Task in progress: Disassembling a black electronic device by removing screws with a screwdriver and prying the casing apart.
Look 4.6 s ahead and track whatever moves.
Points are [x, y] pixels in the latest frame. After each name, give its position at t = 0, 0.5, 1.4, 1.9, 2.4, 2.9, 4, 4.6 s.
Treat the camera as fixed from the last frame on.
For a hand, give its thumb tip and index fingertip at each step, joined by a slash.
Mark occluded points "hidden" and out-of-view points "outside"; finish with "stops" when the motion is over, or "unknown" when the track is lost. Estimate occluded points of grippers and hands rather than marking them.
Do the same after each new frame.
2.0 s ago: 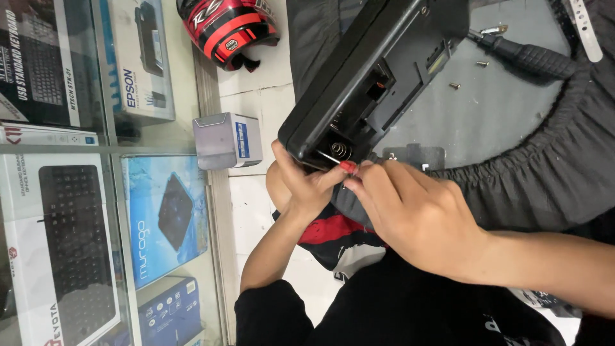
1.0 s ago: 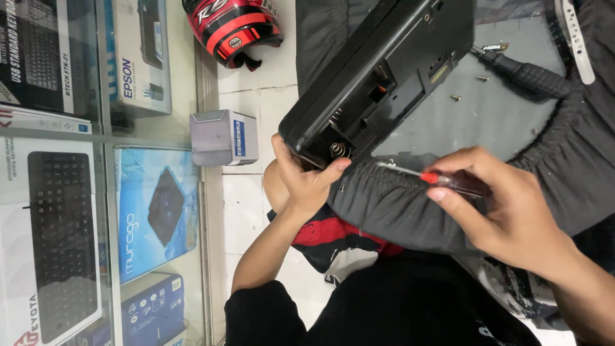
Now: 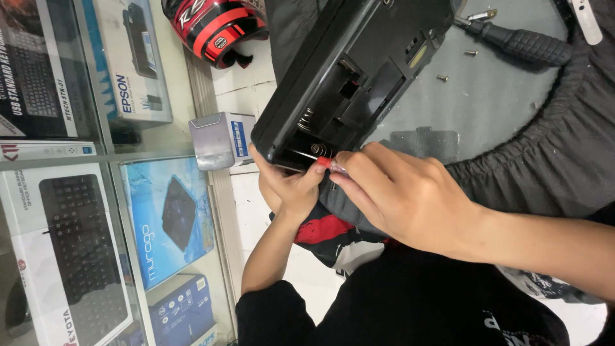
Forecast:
black electronic device: [352, 71] [352, 73] [350, 70] [351, 73] [346, 73] [341, 65] [342, 71] [345, 74]
red and clear handled screwdriver: [332, 165] [324, 180] [342, 173] [338, 172] [365, 170] [468, 89] [470, 94] [470, 94]
black handled screwdriver: [514, 41] [514, 41] [514, 41] [514, 41] [514, 41] [498, 34] [324, 168] [322, 167]
left hand: [319, 166]/[264, 131] [331, 167]/[274, 144] [329, 162]/[264, 145] [335, 166]/[260, 145] [320, 156]/[272, 132] [299, 145]/[258, 118] [312, 158]/[273, 145] [315, 159]/[262, 134]
right hand: [338, 176]/[347, 165] [324, 194]/[360, 209] [336, 187]/[348, 170] [340, 188]/[354, 185] [370, 189]/[370, 173] [476, 77]/[518, 45] [335, 188]/[325, 161] [337, 188]/[326, 160]

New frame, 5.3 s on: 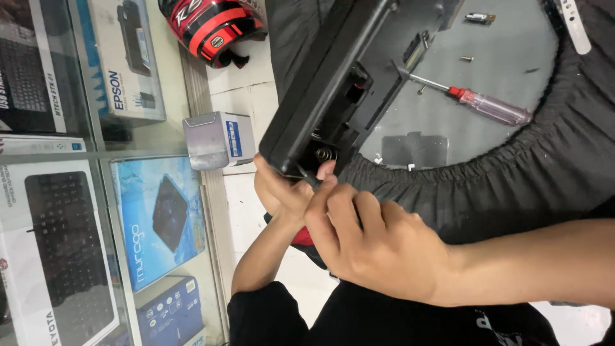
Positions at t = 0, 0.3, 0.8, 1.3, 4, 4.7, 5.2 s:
black electronic device: [351, 75] [349, 76] [349, 80] [352, 77] [358, 80] [363, 80] [370, 71]
black handled screwdriver: [315, 184] [328, 179] [325, 174] [355, 199] [362, 179] [344, 189] [315, 186]
left hand: [311, 156]/[296, 150] [274, 153]/[313, 132] [311, 164]/[287, 132] [278, 152]/[329, 129] [344, 170]/[298, 150] [349, 159]/[287, 128] [352, 161]/[294, 126]
right hand: [337, 190]/[335, 189] [337, 195]/[341, 186] [340, 189]/[352, 191] [333, 171]/[355, 188] [339, 176]/[358, 178] [345, 168]/[364, 185] [346, 181]/[358, 165]

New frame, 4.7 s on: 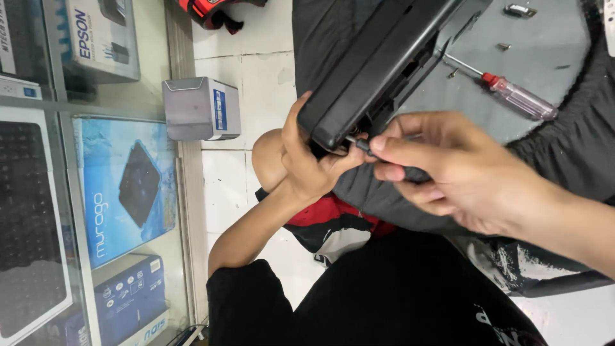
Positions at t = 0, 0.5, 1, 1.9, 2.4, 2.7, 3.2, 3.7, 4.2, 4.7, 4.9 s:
black electronic device: [392, 56] [400, 48] [417, 48] [414, 38] [415, 31] [416, 30] [394, 27] [399, 28] [412, 53] [426, 61] [436, 55]
black handled screwdriver: [389, 161] [370, 150] [416, 161] [410, 171] [396, 161] [384, 163] outside outside outside outside outside
left hand: [363, 140]/[302, 99] [363, 143]/[308, 98] [380, 148]/[329, 100] [374, 144]/[326, 99] [365, 132]/[318, 104] [364, 134]/[312, 101] [339, 114]/[291, 81] [329, 121]/[283, 87] [339, 136]/[292, 98] [367, 157]/[268, 88] [501, 134]/[418, 7]
right hand: [369, 145]/[388, 165] [372, 159]/[386, 143] [401, 162]/[410, 145] [391, 172]/[407, 156] [383, 148]/[394, 147] [374, 169]/[379, 151] outside outside [523, 24]/outside [522, 57]/outside [522, 61]/outside

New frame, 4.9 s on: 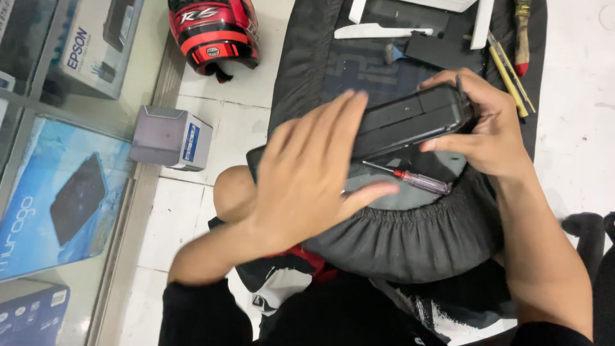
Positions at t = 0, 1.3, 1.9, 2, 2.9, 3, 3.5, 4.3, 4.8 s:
black electronic device: [370, 133] [352, 100] [355, 114] [357, 115] [355, 123] [354, 124] [357, 128] [357, 130] [356, 133]
black handled screwdriver: [467, 106] [286, 228] [456, 108] [452, 104] [497, 97] [503, 114] [474, 136] [445, 137] [433, 122]
left hand: [401, 188]/[353, 99] [376, 105]/[364, 46] [384, 102]/[374, 60] [389, 107]/[365, 75] [389, 114]/[360, 91] [390, 116]/[364, 89] [394, 119]/[365, 90] [395, 121]/[361, 86] [396, 120]/[363, 85]
right hand: [420, 147]/[425, 89] [305, 202]/[299, 204] [421, 88]/[423, 88] [421, 82]/[426, 85] [469, 102]/[484, 71] [486, 112]/[487, 80] [461, 126]/[465, 119] [450, 119]/[437, 134] [442, 129]/[462, 145]

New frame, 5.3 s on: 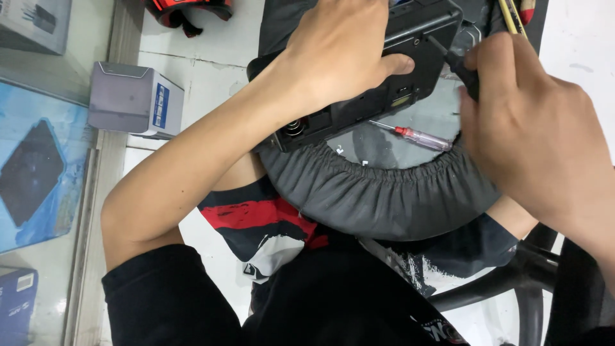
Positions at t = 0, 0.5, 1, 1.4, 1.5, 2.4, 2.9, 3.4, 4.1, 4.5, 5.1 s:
black handled screwdriver: [461, 69] [461, 70] [452, 68] [466, 80] [454, 70] [465, 70] [471, 73] [468, 68] [462, 74] [451, 57] [485, 75]
left hand: [409, 67]/[385, 8] [409, 71]/[379, 12] [409, 74]/[386, 8] [411, 75]/[390, 12] [410, 74]/[385, 18] [411, 70]/[383, 26] [408, 73]/[378, 23] [409, 74]/[377, 16] [410, 69]/[376, 17] [408, 68]/[377, 26] [410, 73]/[377, 23]
right hand: [465, 91]/[485, 69] [479, 82]/[483, 65] [468, 76]/[478, 72] [448, 87]/[480, 65] [473, 76]/[484, 93] [458, 81]/[480, 41] [446, 70]/[467, 67] [452, 73]/[462, 65] [440, 78]/[471, 46] [470, 68]/[482, 79] [470, 80]/[470, 53]

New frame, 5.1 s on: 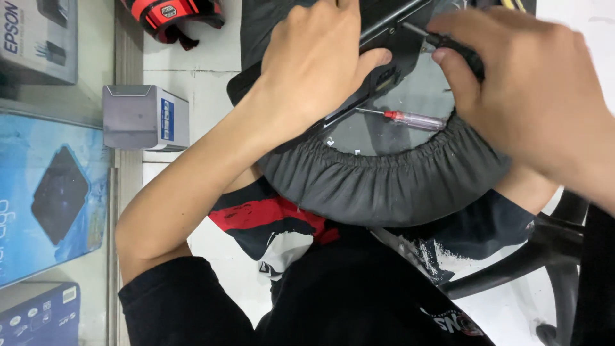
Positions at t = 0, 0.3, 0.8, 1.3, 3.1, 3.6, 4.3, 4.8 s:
black electronic device: [338, 67] [343, 78] [350, 80] [342, 76] hidden [339, 73] [345, 73] [361, 41]
black handled screwdriver: [457, 50] [488, 83] [441, 66] [442, 68] [441, 50] [455, 63] [516, 60] [510, 57]
left hand: [386, 58]/[344, 12] [382, 64]/[348, 24] [390, 68]/[352, 30] [388, 60]/[354, 7] unknown
right hand: [442, 57]/[439, 29] [483, 86]/[490, 63] [453, 88]/[459, 82] [453, 74]/[443, 60] [442, 58]/[458, 46] [441, 68]/[459, 58] [522, 61]/[517, 37] [481, 51]/[491, 49]

